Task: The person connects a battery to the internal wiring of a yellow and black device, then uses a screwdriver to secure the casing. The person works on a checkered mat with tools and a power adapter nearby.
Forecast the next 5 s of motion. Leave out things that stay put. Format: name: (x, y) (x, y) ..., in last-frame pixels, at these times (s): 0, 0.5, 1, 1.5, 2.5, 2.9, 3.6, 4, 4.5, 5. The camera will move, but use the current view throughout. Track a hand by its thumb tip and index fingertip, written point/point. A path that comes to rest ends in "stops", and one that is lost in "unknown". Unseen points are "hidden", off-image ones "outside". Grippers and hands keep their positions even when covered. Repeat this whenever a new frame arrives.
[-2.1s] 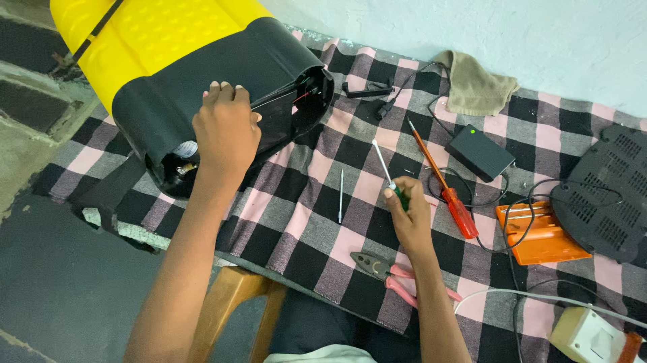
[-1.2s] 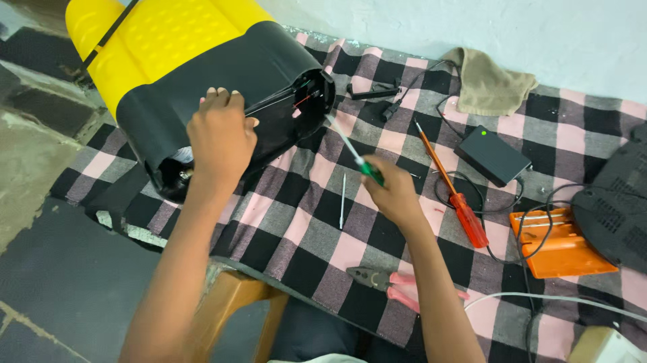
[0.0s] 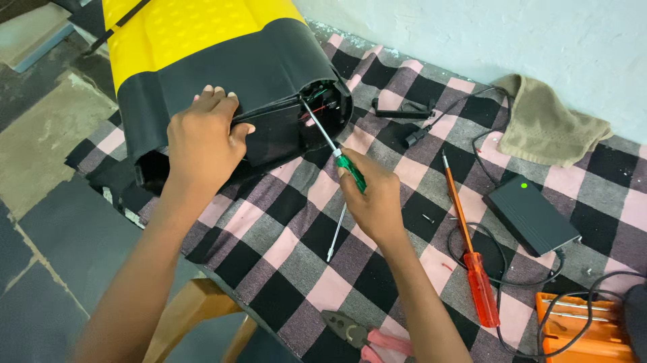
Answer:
right hand: (341, 171)/(341, 150) (341, 170)/(342, 148) (341, 171)/(341, 149) (338, 171)/(340, 149) (338, 180)/(338, 152) (322, 168)/(319, 166) (333, 166)/(332, 161) (338, 170)/(340, 161) (334, 164)/(332, 168) (329, 173)/(339, 148)

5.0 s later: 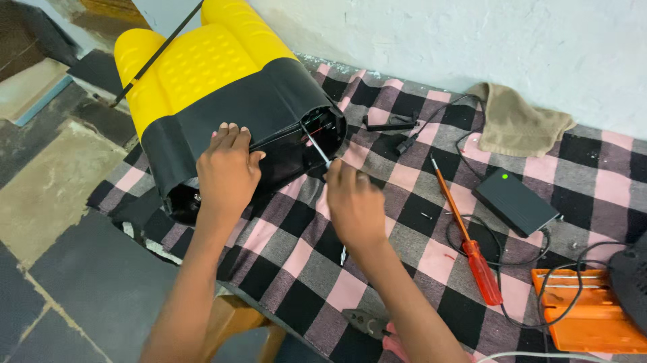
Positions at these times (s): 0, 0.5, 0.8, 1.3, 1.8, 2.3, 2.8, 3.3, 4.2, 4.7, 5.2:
right hand: (333, 182)/(340, 161) (334, 175)/(338, 188) (334, 181)/(344, 176) (338, 164)/(334, 182) (337, 180)/(344, 176) (336, 172)/(332, 180) (333, 186)/(340, 172) (336, 182)/(332, 159) (328, 187)/(329, 161) (331, 165)/(320, 163) (332, 190)/(329, 161)

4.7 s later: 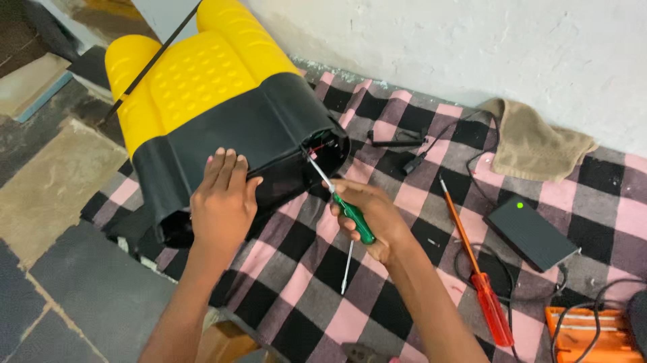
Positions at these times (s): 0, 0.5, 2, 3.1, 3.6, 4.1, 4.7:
green-handled screwdriver: (333, 191) (325, 186) (321, 185) (351, 192) (347, 194) (336, 196) (333, 198)
right hand: (334, 191)/(322, 187) (335, 216)/(333, 185) (322, 200)/(319, 175) (330, 194)/(331, 185) (336, 199)/(345, 168) (330, 205)/(334, 176) (328, 207)/(330, 182)

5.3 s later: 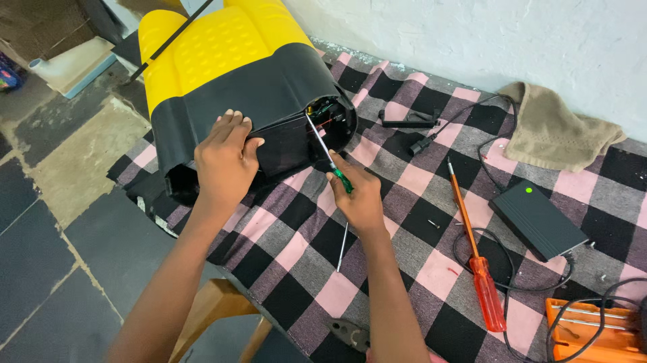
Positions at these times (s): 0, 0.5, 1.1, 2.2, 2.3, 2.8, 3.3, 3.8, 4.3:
green-handled screwdriver: (333, 166) (332, 164) (324, 160) (320, 157) (322, 156) (331, 160) (357, 152) (338, 129) (336, 121)
yellow and black sprayer: (234, 85) (232, 84) (223, 82) (219, 87) (220, 86) (210, 88) (235, 80) stops
right hand: (328, 175)/(332, 149) (327, 174)/(327, 154) (327, 180)/(329, 153) (327, 184)/(330, 154) (319, 179)/(325, 153) (339, 151)/(321, 151) (326, 141)/(336, 145) (311, 129)/(315, 113) (312, 115)/(313, 115)

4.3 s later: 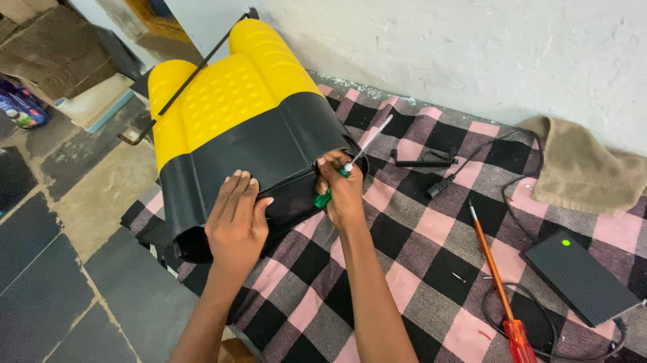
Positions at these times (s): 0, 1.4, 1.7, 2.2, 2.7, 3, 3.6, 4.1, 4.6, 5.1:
green-handled screwdriver: (349, 166) (351, 167) (347, 167) (346, 175) (341, 171) (340, 173) (339, 172) (338, 173) (395, 182) (358, 215)
left hand: (269, 193)/(255, 182) (268, 194)/(255, 182) (263, 192)/(252, 181) (265, 191)/(253, 179) (291, 184)/(261, 177) (291, 181)/(268, 146) (292, 177)/(269, 147) (292, 176)/(268, 147) (274, 179)/(267, 150) (272, 179)/(266, 149)
right hand: (323, 161)/(324, 161) (322, 166)/(326, 162) (319, 163)/(321, 163) (313, 174)/(319, 162) (309, 171)/(316, 162) (309, 171)/(311, 167) (310, 169)/(313, 170) (308, 168)/(313, 172) (376, 198)/(392, 159) (367, 233)/(363, 209)

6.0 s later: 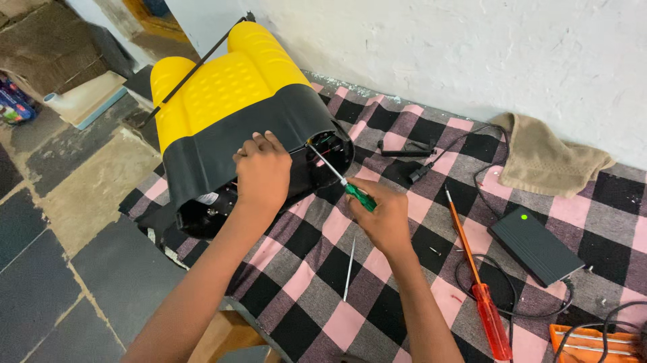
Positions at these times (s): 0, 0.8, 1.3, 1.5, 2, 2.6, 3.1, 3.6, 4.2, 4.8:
green-handled screwdriver: (345, 183) (342, 185) (339, 185) (332, 187) (341, 186) (334, 183) (339, 179) (340, 183) (341, 184) (348, 186)
right hand: (351, 199)/(350, 179) (351, 201)/(348, 180) (345, 199)/(344, 181) (339, 207)/(334, 186) (344, 200)/(350, 186) (339, 199)/(342, 189) (348, 198)/(352, 179) (347, 191)/(351, 187) (338, 196)/(344, 198) (350, 196)/(356, 197)

